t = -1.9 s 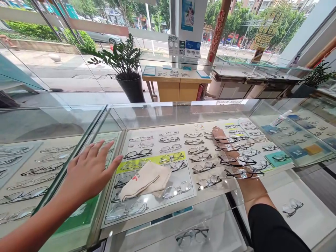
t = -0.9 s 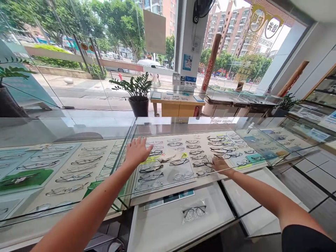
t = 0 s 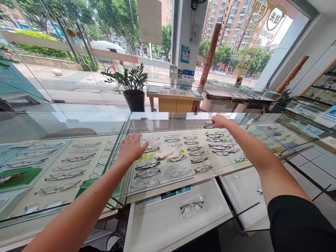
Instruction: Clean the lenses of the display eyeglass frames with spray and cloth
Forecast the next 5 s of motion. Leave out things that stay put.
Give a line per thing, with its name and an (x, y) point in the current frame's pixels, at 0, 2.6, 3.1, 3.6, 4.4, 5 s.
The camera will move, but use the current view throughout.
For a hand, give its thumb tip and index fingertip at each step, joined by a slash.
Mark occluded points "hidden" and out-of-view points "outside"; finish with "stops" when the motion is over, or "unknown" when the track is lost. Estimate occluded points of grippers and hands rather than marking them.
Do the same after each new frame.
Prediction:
beige cleaning cloth: (164, 153) (133, 151) (95, 158) stops
thin dark-rimmed eyeglasses: (209, 125) (215, 130) stops
left hand: (147, 140)/(140, 134) (126, 157)/(128, 156) (123, 192)/(127, 184) (150, 235)/(149, 229) outside outside

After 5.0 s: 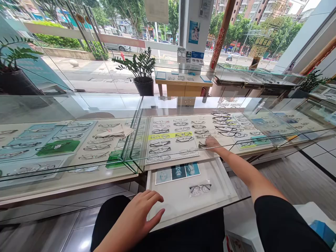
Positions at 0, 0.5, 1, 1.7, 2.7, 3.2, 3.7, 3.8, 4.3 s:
black round eyeglasses: (206, 146) (204, 176) (199, 132) (200, 129) (204, 131) stops
dark oval eyeglasses: (203, 136) (203, 136) (203, 136) (203, 136) (203, 136) (198, 127) (201, 138) (202, 142) hidden
right hand: (205, 150)/(206, 145) (212, 177)/(211, 175) (204, 133)/(205, 132) (205, 131)/(205, 131) (200, 150)/(200, 145) (198, 138)/(196, 134) unknown

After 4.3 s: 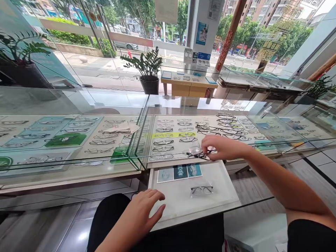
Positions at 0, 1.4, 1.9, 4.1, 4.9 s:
dark oval eyeglasses: (198, 153) (203, 119) stops
left hand: (164, 204)/(164, 203) (162, 203)/(162, 204) (160, 201)/(160, 198) (153, 189)/(152, 168) (152, 192)/(153, 173)
right hand: (209, 157)/(206, 157) (205, 122)/(204, 120) (201, 121)/(200, 119) unknown

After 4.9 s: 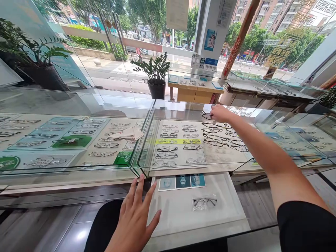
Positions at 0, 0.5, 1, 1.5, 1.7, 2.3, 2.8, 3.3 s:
clear round eyeglasses: (195, 161) (195, 161) (195, 161) (195, 161) (195, 161) (195, 161) (192, 158) (190, 187)
left hand: (153, 205)/(155, 183) (152, 206)/(155, 184) (152, 204)/(155, 183) (161, 209)/(166, 196) (163, 210)/(168, 202) stops
right hand: (211, 117)/(212, 119) (209, 120)/(210, 120) (210, 120)/(209, 120) (183, 200)/(181, 192) (188, 186)/(188, 181) (197, 158)/(196, 153) (196, 158)/(196, 157) (204, 181)/(205, 180)

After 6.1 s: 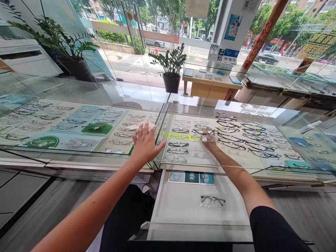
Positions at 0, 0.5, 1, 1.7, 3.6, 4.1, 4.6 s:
thin wire-rimmed eyeglasses: (202, 142) (186, 195) (202, 117) (204, 113) (204, 122) stops
left hand: (164, 140)/(156, 128) (164, 138)/(154, 126) (149, 131)/(150, 126) (148, 131)/(149, 126) (143, 134)/(143, 131) (144, 134)/(143, 130) (147, 132)/(146, 128)
right hand: (198, 137)/(200, 132) (195, 195)/(193, 193) (207, 120)/(208, 120) (207, 115)/(207, 115) unknown

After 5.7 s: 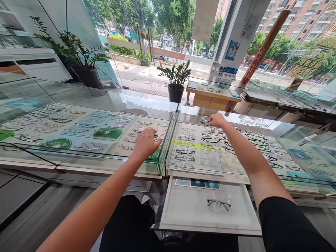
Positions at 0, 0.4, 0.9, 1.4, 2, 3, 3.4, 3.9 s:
left hand: (159, 138)/(157, 132) (159, 137)/(157, 132) (159, 138)/(157, 133) (159, 138)/(157, 133) (159, 137)/(157, 132) (167, 143)/(168, 142) (187, 174)/(189, 173) (184, 163)/(184, 162)
right hand: (210, 123)/(210, 124) (208, 123)/(210, 122) (209, 120)/(210, 118) (211, 118)/(212, 117) (213, 132)/(212, 133) (232, 143)/(231, 142) (227, 153)/(227, 155) (227, 152)/(225, 154)

